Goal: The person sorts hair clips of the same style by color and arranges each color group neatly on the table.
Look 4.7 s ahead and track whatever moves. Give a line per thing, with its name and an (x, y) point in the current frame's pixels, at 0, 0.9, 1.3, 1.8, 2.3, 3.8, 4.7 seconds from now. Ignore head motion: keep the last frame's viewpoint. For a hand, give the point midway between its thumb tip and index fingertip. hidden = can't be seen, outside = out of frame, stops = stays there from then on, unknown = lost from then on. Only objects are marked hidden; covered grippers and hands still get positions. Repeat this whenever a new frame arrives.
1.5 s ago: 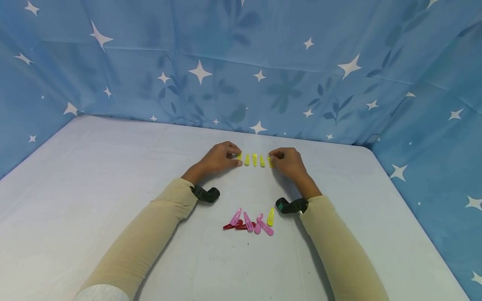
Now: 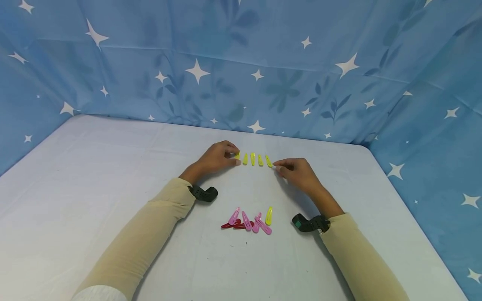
yellow hair clip: (269, 216) (269, 216) (269, 216) (269, 216) (269, 214) (265, 213) (282, 168)
right hand: (280, 167) (277, 182) (273, 199) (271, 210) (269, 215) (265, 209) (283, 165)

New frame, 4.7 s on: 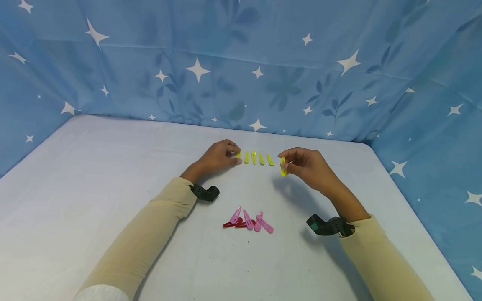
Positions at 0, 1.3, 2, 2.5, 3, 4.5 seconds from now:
left hand: (244, 156) (243, 156) (244, 156) (245, 152) (251, 155) (246, 209)
right hand: (284, 163) (285, 155) (285, 156) (288, 156) (287, 160) (259, 203)

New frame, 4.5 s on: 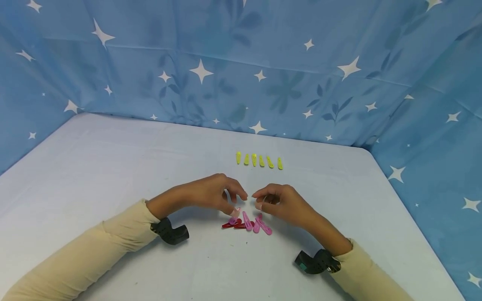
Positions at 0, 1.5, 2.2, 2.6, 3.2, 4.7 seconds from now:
pink hair clip: (235, 217) (236, 209) (235, 202) (237, 192) (236, 180) (236, 178)
pink hair clip: (247, 222) (247, 218) (253, 208) (255, 194) (254, 184) (246, 176)
left hand: (246, 210) (240, 211) (242, 202) (244, 188) (243, 175) (240, 172)
right hand: (259, 204) (249, 217) (252, 204) (255, 190) (256, 179) (251, 171)

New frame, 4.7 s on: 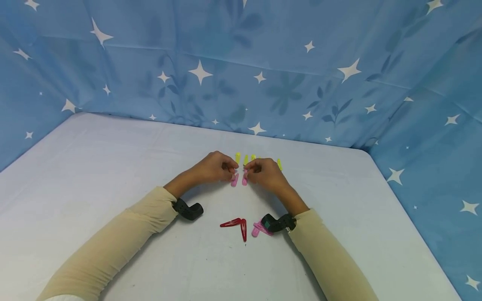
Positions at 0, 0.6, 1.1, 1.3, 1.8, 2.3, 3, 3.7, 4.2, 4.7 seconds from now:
right hand: (250, 173) (250, 171) (249, 173) (251, 175) (259, 184) (262, 199) (265, 220) (261, 225) stops

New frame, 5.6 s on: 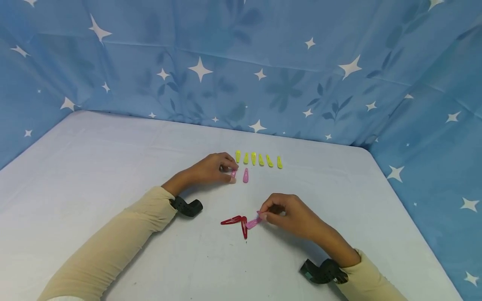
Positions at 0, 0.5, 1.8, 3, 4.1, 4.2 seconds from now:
pink hair clip: (262, 216) (268, 203) (264, 180) (255, 175) stops
right hand: (264, 217) (269, 200) (267, 177) (257, 171) stops

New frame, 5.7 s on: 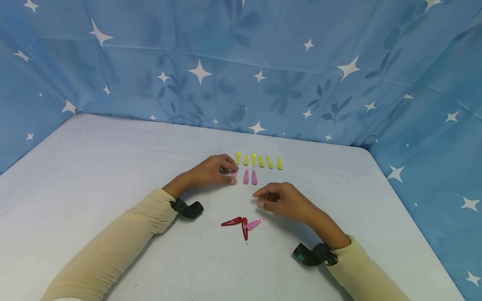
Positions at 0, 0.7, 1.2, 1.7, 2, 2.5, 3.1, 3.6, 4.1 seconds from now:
pink hair clip: (255, 224) (255, 224) (252, 224) (252, 221) (251, 215) (255, 207) (262, 203) (265, 198) (265, 190)
right hand: (260, 203) (255, 219) (254, 225) (255, 222) (254, 216) (256, 209) (264, 200) (267, 194) (267, 186)

